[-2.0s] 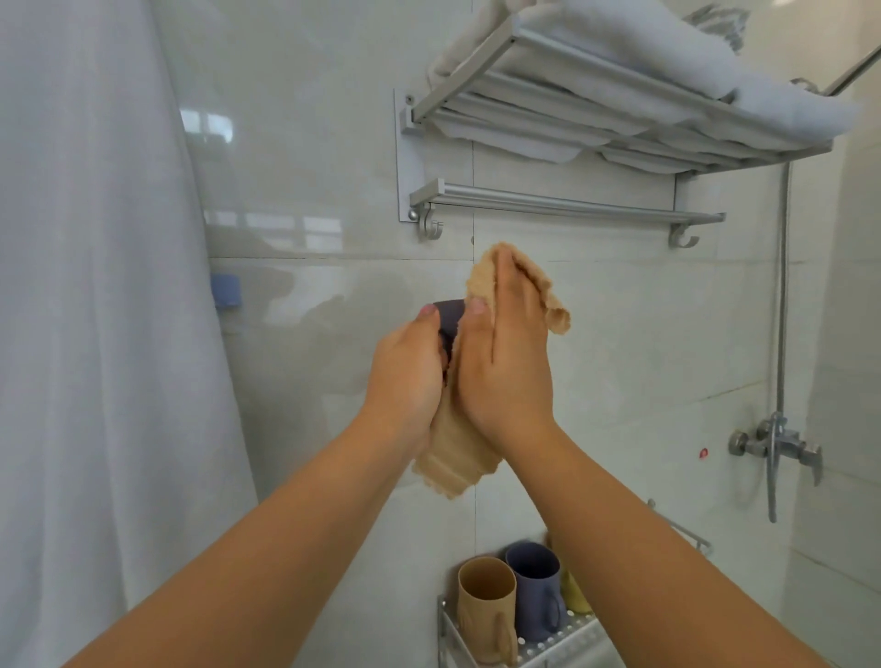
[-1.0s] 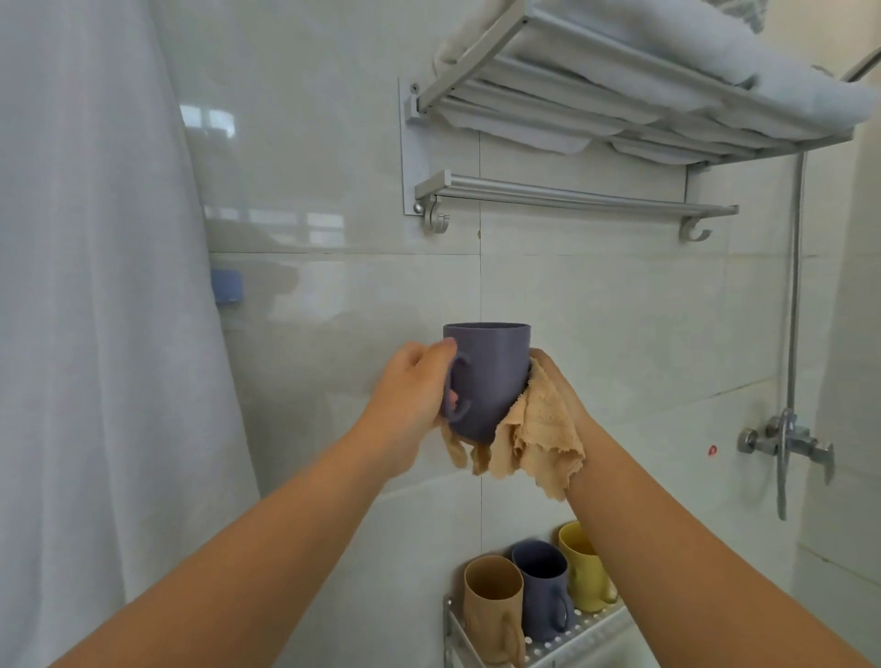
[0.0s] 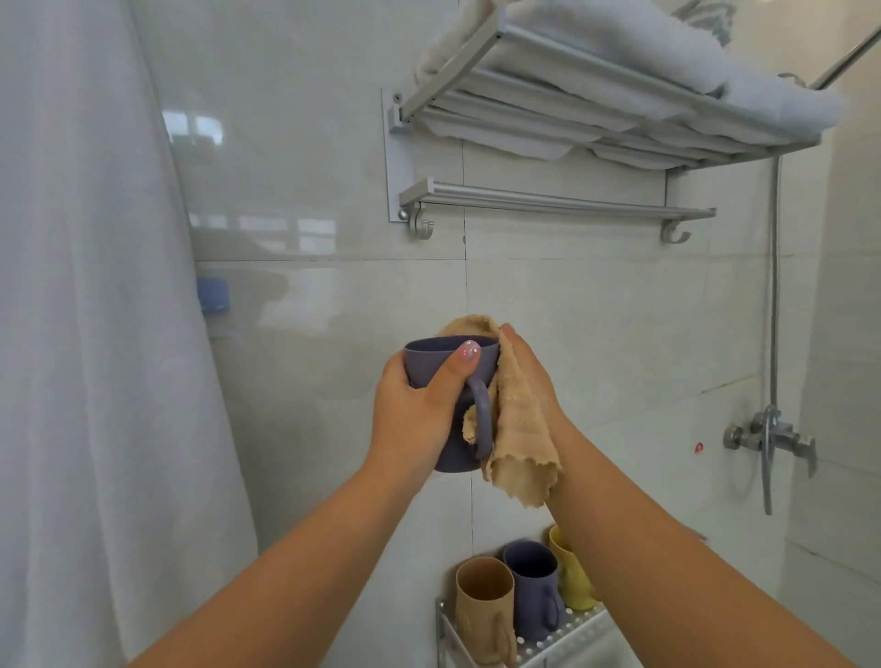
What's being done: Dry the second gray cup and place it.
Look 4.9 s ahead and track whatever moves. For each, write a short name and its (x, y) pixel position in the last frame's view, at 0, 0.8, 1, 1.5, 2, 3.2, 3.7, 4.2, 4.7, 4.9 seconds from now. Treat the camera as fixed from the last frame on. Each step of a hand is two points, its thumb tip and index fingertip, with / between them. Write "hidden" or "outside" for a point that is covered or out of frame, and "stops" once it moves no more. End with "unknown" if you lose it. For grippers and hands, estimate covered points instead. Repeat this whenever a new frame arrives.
gray-purple mug: (452, 404) (448, 408) (453, 408) (428, 390) (454, 358) (440, 400) (429, 445) (443, 434) (446, 428) (440, 432)
tan cloth: (515, 420) (510, 419) (506, 402) (471, 430) (474, 445) (494, 460) (528, 475) (533, 484) (533, 481) (537, 478)
left hand: (474, 344)/(449, 345) (470, 344)/(473, 360) (489, 336)/(460, 370) (448, 313)/(406, 339) (484, 297)/(421, 305) (484, 432)/(460, 375) (457, 482)/(461, 435) (461, 482)/(447, 420) (454, 440)/(399, 354) (424, 438)/(440, 435)
right hand: (500, 324)/(480, 324) (491, 323)/(495, 362) (494, 338)/(494, 363) (497, 347)/(469, 364) (477, 357)/(451, 352) (454, 366)/(459, 414) (462, 422)/(447, 419) (460, 422)/(440, 419) (466, 412)/(449, 408) (465, 411)/(440, 410)

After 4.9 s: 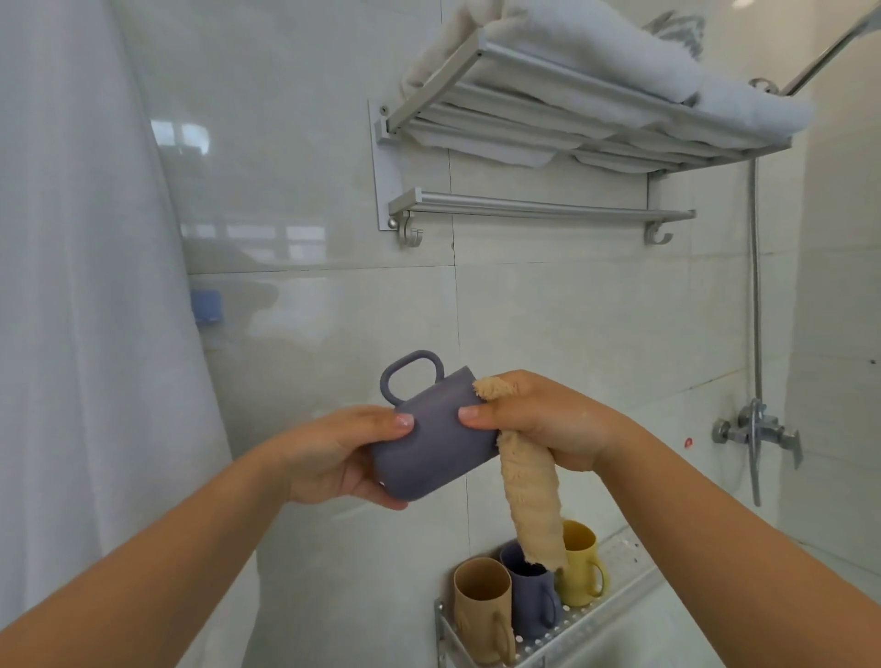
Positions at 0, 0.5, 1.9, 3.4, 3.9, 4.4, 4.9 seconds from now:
gray-purple mug: (434, 435) (445, 434) (449, 456) (399, 443) (466, 426) (602, 451) (650, 497)
tan cloth: (529, 477) (545, 473) (468, 528) (534, 437) (605, 509) (666, 572) (715, 549)
left hand: (418, 441)/(435, 438) (400, 419)/(441, 421) (443, 494)/(447, 406) (431, 464)/(396, 419) (490, 452)/(458, 401) (618, 485)/(573, 423) (656, 527)/(624, 474)
right hand: (458, 414)/(433, 413) (478, 421)/(458, 422) (466, 444)/(411, 427) (548, 379)/(524, 379) unknown

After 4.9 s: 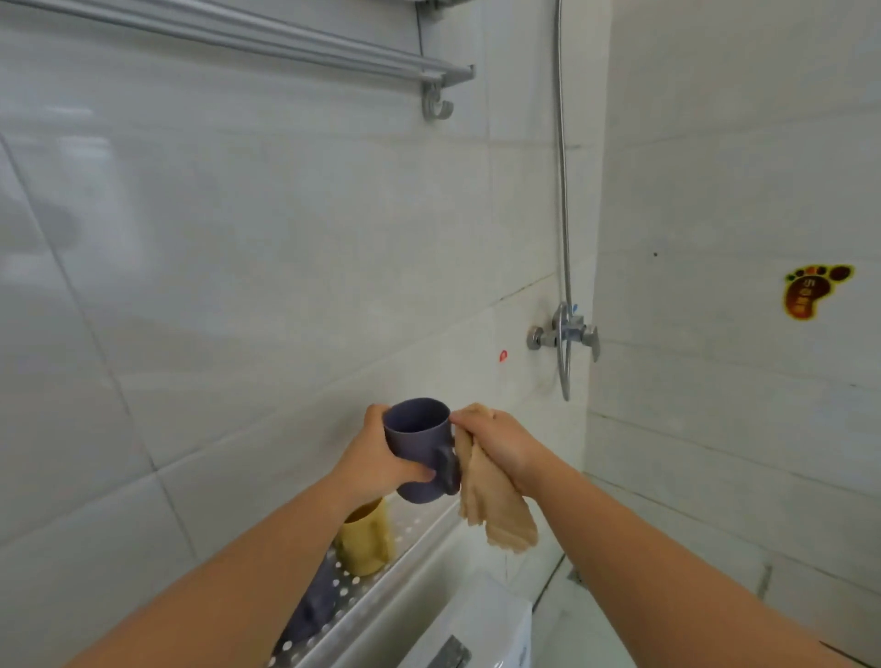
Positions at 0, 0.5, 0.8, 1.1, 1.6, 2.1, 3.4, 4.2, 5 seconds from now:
gray-purple mug: (420, 449) (408, 482) (402, 496) (401, 494) (389, 492) stops
tan cloth: (490, 490) (456, 519) (451, 533) (449, 535) (427, 464) (300, 334) outside outside hidden
left hand: (433, 479)/(403, 419) (419, 505)/(397, 457) (399, 502)/(382, 458) (390, 498)/(375, 454) (386, 436)/(380, 442) (226, 251)/(260, 247) outside outside unknown
right hand: (452, 413)/(446, 427) (422, 453)/(420, 463) (415, 469)/(415, 473) (410, 477)/(410, 480) (416, 419)/(408, 424) (254, 256)/(222, 222) outside outside unknown

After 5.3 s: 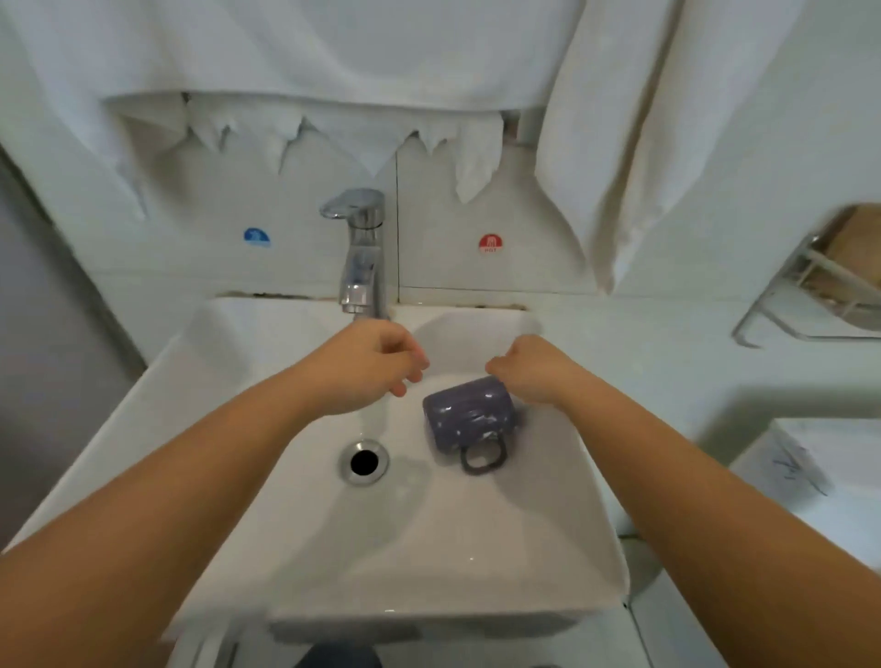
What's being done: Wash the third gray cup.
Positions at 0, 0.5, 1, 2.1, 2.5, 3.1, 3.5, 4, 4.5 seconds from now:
gray-purple mug: (469, 415) (438, 420) (340, 405) (338, 388) (337, 387) (335, 382) (344, 390) (349, 395) (353, 391)
left hand: (422, 355)/(429, 367) (385, 400)/(378, 398) (358, 394)/(368, 398) (349, 362)/(360, 377) (348, 364)/(358, 375) (337, 338)/(363, 362) stops
right hand: (491, 362)/(499, 374) (455, 383)/(453, 398) (356, 334)/(358, 352) (321, 188)/(356, 212) (350, 222)/(387, 185) (339, 340)/(361, 353) (351, 340)/(363, 364) (340, 356)/(368, 362) (352, 336)/(372, 357)

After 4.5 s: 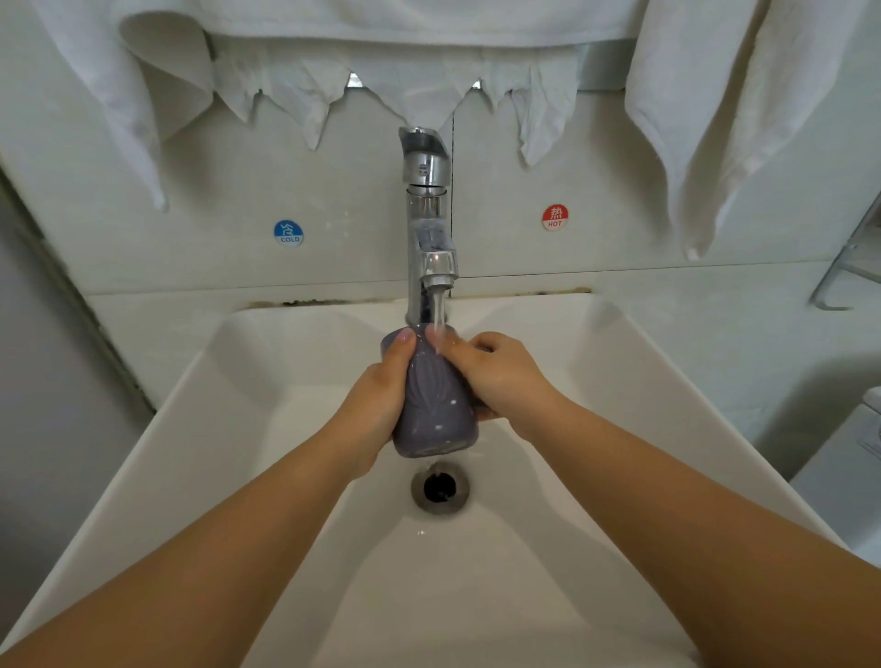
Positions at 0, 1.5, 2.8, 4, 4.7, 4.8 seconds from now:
left hand: (410, 325)/(444, 356) (429, 332)/(405, 355) (429, 329)/(430, 349) (458, 376)/(449, 362) (467, 357)/(430, 360) (447, 347)/(420, 356)
right hand: (427, 323)/(443, 352) (447, 329)/(425, 337) (444, 351)/(420, 365) (446, 349)/(425, 358) stops

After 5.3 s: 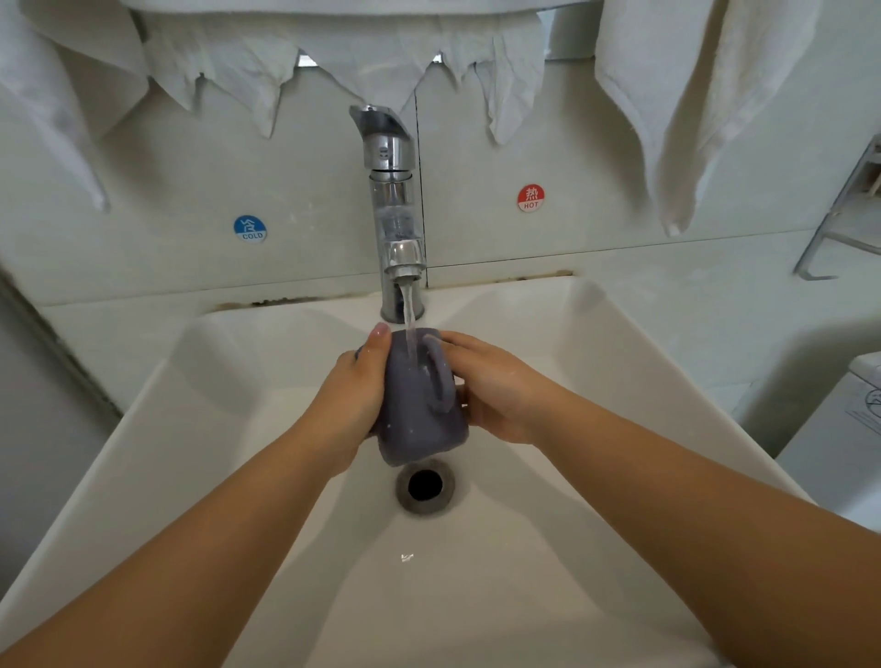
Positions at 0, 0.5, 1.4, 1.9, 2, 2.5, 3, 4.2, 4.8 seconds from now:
gray-purple mug: (414, 397) (423, 391) (403, 398) (404, 395) (412, 394) (422, 394) (432, 376) (415, 369) (416, 355)
left hand: (382, 321)/(407, 348) (398, 324)/(422, 343) (409, 318)/(410, 355) (376, 305)/(407, 343) (388, 315)/(407, 342) (402, 311)/(411, 346) (398, 328)/(421, 338) (392, 330)/(397, 331) (441, 360)/(414, 316)
right hand: (418, 341)/(403, 342) (424, 337)/(410, 340) (408, 330)/(396, 339) (411, 330)/(398, 333) (421, 327)/(404, 334) (423, 331)/(408, 337) (442, 322)/(424, 343) (434, 314)/(421, 330) (447, 310)/(430, 326)

